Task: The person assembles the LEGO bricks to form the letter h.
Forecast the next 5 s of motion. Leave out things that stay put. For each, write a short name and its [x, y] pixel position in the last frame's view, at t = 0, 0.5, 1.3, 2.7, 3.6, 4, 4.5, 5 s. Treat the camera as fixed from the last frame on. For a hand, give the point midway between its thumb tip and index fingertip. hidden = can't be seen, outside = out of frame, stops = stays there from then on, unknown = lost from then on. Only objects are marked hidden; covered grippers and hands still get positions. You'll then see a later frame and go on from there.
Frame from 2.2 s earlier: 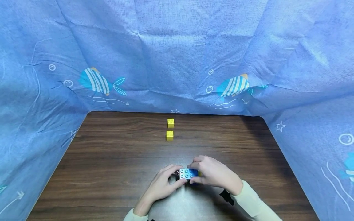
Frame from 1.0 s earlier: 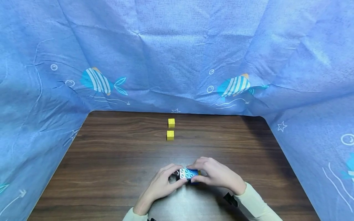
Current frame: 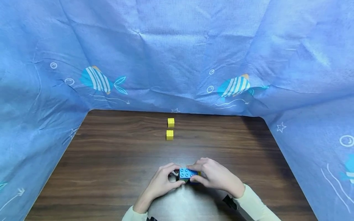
multicolored LEGO assembly with long blue brick: [188, 174] [188, 174] [187, 174] [187, 171] [188, 171] [187, 171] [191, 170] [194, 169]
left hand: [185, 177] [184, 176] [184, 177] [183, 173] [183, 174] [182, 174] [171, 151] [168, 132]
right hand: [189, 175] [185, 175] [186, 178] [184, 173] [193, 175] [193, 174] [197, 173] [200, 173]

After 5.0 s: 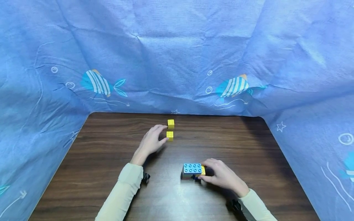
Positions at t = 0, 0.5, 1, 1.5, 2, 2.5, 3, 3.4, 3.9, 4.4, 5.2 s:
yellow square LEGO brick: [170, 136] [170, 135] [170, 136] [171, 135] [177, 134] [188, 153] [190, 163] [190, 165] stops
left hand: [167, 133] [171, 135] [171, 137] [172, 135] [178, 134] [190, 155] [192, 165] [192, 168] stops

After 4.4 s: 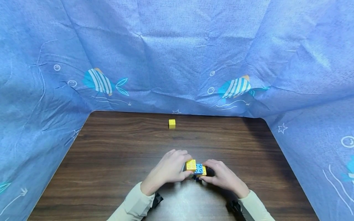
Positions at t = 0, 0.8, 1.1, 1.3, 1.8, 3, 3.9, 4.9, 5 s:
yellow square LEGO brick: [172, 124] [172, 124] [172, 124] [172, 124] [172, 124] [172, 124] [172, 125] [186, 117] [189, 121]
left hand: [193, 169] [192, 170] [192, 170] [192, 170] [193, 171] [175, 122] [173, 124] [187, 117] [190, 121]

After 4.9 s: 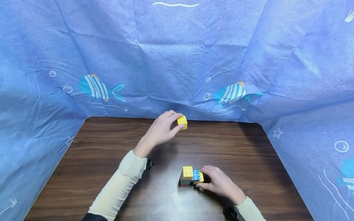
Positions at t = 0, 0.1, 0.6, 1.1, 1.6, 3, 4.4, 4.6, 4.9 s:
yellow square LEGO brick: [183, 123] [185, 127] [189, 152] [190, 166] [189, 168] stops
left hand: [184, 122] [186, 127] [191, 152] [193, 167] [192, 169] [192, 171] [185, 178] stops

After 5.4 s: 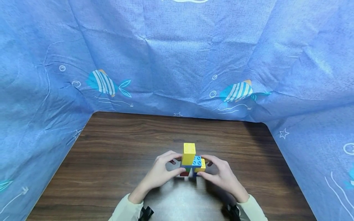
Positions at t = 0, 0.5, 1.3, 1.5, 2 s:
multicolored LEGO assembly with long blue brick: [193, 166] [188, 155] [185, 152] [185, 154] [184, 158]
yellow square LEGO brick: [188, 159] [184, 138] [179, 136] [179, 139] [179, 143]
yellow square LEGO brick: [189, 150] [186, 125] [180, 127] [179, 130] [179, 135]
left hand: [185, 165] [179, 148] [176, 146] [177, 148] [177, 153]
right hand: [199, 167] [196, 156] [192, 150] [192, 152] [190, 159]

